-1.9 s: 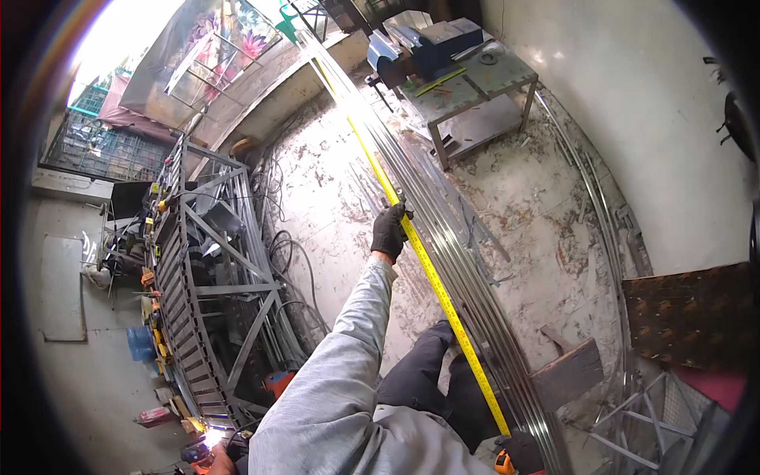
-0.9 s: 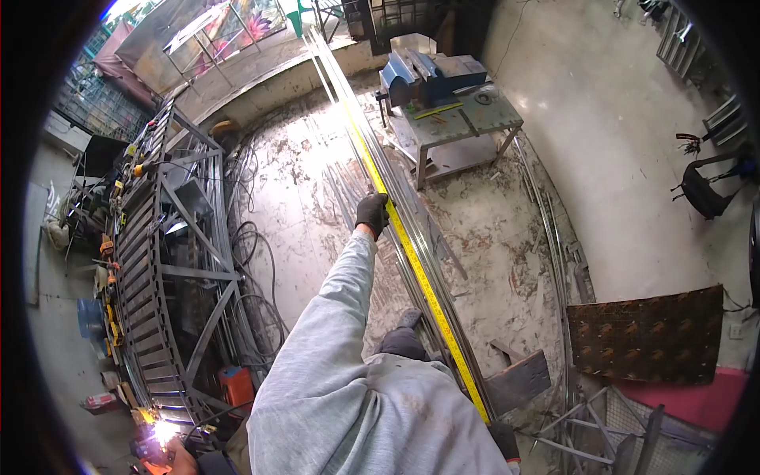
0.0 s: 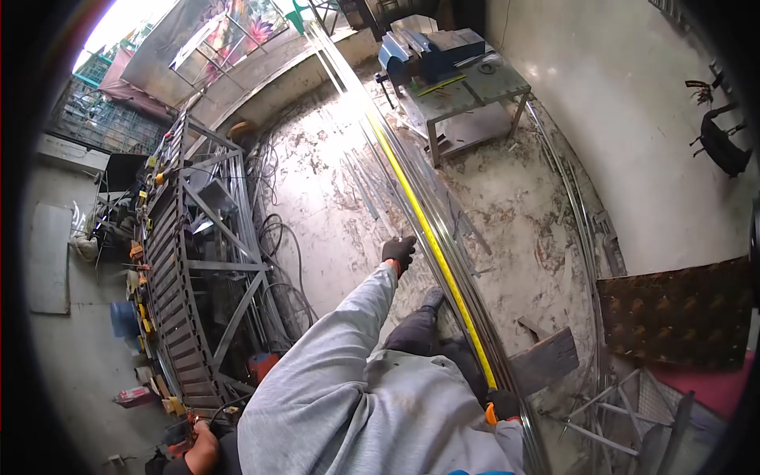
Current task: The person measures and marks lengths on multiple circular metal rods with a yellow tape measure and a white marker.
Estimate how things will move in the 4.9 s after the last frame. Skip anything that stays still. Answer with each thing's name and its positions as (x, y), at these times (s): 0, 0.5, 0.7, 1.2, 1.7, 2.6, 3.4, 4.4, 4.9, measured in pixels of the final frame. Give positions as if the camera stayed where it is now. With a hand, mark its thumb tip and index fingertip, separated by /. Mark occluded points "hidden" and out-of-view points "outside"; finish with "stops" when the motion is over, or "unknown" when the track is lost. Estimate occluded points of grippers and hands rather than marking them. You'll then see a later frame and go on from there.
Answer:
yellow tape measure with orange case: (492, 413) (498, 407) (482, 380) (401, 277) (356, 164) (333, 79) (331, 58) (323, 45) (320, 42)
white marker: hidden hidden hidden hidden hidden (319, 59) hidden (318, 36) hidden
left hand: (414, 237)/(414, 241) (424, 211)/(427, 217) (402, 191)/(408, 194) (357, 133)/(360, 137) (339, 86)/(342, 91) (324, 59)/(325, 61) (346, 67)/(344, 73) (323, 34)/(324, 36) (318, 31)/(320, 34)
right hand: (488, 395)/(488, 398) (495, 408)/(499, 416) (484, 382)/(486, 393) (413, 258)/(412, 270) (365, 155)/(366, 164) (338, 76)/(337, 79) (337, 56)/(336, 57) (326, 43)/(325, 45) (328, 47)/(327, 48)

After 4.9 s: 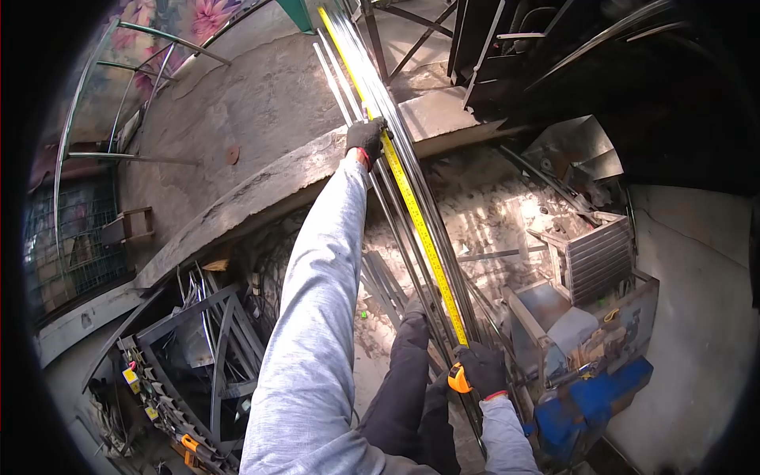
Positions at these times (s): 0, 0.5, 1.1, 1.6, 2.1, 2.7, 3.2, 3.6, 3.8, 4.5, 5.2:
yellow tape measure with orange case: (460, 378) (455, 372) (458, 368) (468, 397) outside outside outside outside outside outside outside
left hand: (383, 119)/(387, 128) (384, 114)/(388, 122) (384, 113)/(388, 123) (402, 157)/(402, 169) (386, 367)/(378, 362) (392, 443)/(399, 441) (436, 466)/(437, 467) outside outside outside outside
right hand: (462, 350)/(462, 355) (458, 344)/(456, 350) (459, 342)/(457, 346) (470, 371)/(469, 377) (490, 463)/(491, 462) outside outside outside outside outside outside

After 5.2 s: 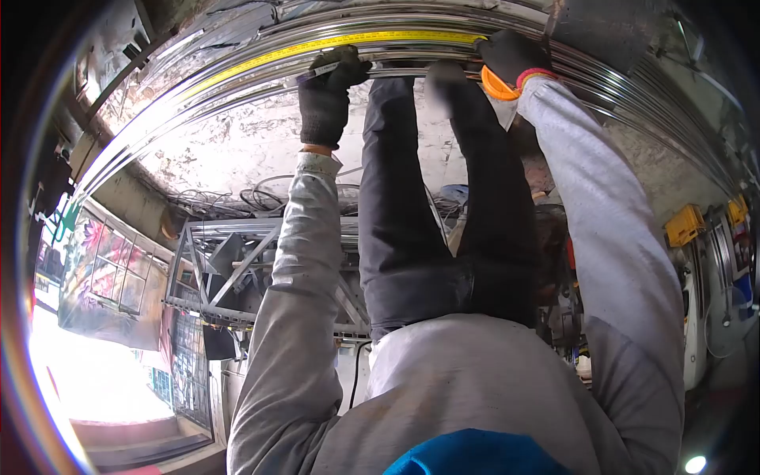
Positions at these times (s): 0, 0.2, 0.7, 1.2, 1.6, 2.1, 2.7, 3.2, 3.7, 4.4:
yellow tape measure with orange case: (498, 83) (500, 83) (497, 82) (498, 83) (497, 82) (497, 83) (498, 83) (506, 84) (559, 274) (317, 468)
white marker: (318, 71) (311, 58) (315, 48) (323, 49) (324, 48) (323, 49) (324, 49) (302, 63) (182, 176) (124, 284)
left hand: (352, 60)/(357, 55) (343, 49)/(347, 45) (353, 48)/(355, 39) (359, 54)/(365, 44) (361, 48)/(364, 44) (363, 51)/(364, 44) (360, 52)/(366, 46) (339, 58)/(345, 47) (196, 232)/(209, 201) (117, 286)/(115, 276)
right hand: (476, 44)/(490, 51) (477, 41)/(491, 48) (480, 42)/(495, 47) (481, 42)/(496, 47) (481, 42)/(496, 47) (480, 43)/(495, 50) (480, 43)/(495, 49) (479, 45)/(493, 50) (523, 249)/(537, 245) (325, 442)/(347, 442)

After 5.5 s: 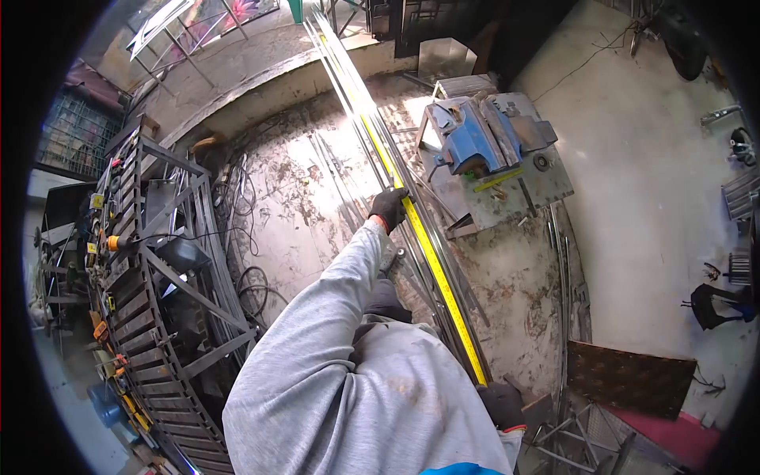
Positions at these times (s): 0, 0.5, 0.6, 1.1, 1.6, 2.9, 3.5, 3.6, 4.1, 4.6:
yellow tape measure with orange case: (484, 387) (467, 339) (463, 331) (472, 348) (447, 277) (459, 307) (461, 320) (461, 319) (463, 310) (467, 315)
left hand: (405, 188)/(407, 191) (378, 135)/(380, 139) (378, 136)/(378, 139) (359, 79)/(363, 81) (380, 103)/(383, 109) (378, 116)/(379, 114) (384, 127)/(383, 125) (385, 124)/(381, 125) (383, 122)/(383, 121) (387, 129)/(387, 124)
right hand: (479, 390)/(485, 397) (459, 341)/(463, 354) (456, 331)/(460, 343) (467, 330)/(466, 342) (440, 242)/(442, 255) (454, 271)/(455, 284) (456, 284)/(460, 296) (456, 282)/(460, 294) (460, 274)/(461, 286) (465, 279)/(467, 293)

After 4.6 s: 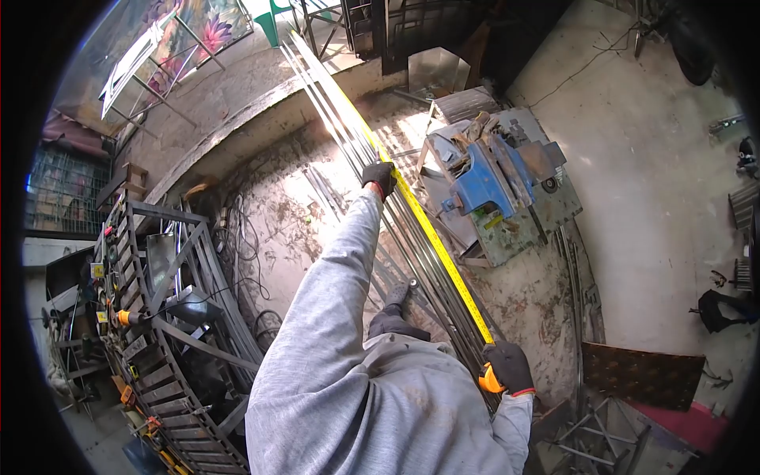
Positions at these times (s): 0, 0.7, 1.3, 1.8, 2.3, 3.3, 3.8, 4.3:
yellow tape measure with orange case: (490, 378) (501, 428) (509, 449) (510, 429) (506, 421) (519, 432) (522, 437) (521, 438)
white marker: hidden hidden hidden (503, 394) (505, 401) (511, 395) (515, 397) (518, 409)
left hand: (391, 179)/(390, 173) (382, 233)/(390, 229) (413, 373)/(407, 372) (506, 399)/(505, 391) (508, 404)/(507, 400) (510, 400)/(513, 396) (517, 403)/(515, 398) (514, 417)/(519, 417)
right hand: (488, 348)/(490, 360) (502, 406)/(501, 408) (513, 435)/(513, 435) (519, 416)/(517, 420) (514, 408)/(512, 411) (521, 419)/(520, 423) (524, 425)/(523, 430) (524, 425)/(523, 430)

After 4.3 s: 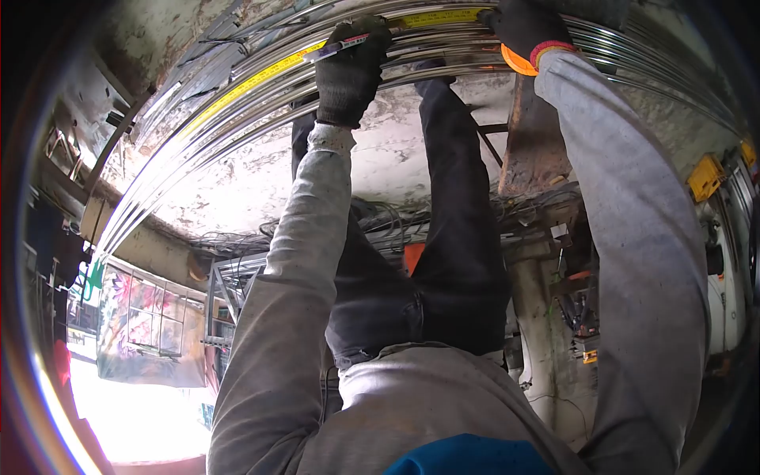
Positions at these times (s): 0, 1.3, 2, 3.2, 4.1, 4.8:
yellow tape measure with orange case: (517, 59) (517, 59) (518, 59) (605, 261) outside (217, 425)
white marker: (336, 47) (339, 50) (344, 51) hidden (147, 338) hidden
left hand: (377, 57)/(389, 39) (371, 52)/(391, 36) (374, 52)/(393, 41) (186, 232)/(190, 217) (142, 334)/(137, 327) (130, 332)/(127, 326)
right hand: (490, 13)/(513, 23) (493, 15)/(511, 23) (489, 15)/(513, 22) (567, 231)/(572, 197) outside (220, 417)/(232, 421)

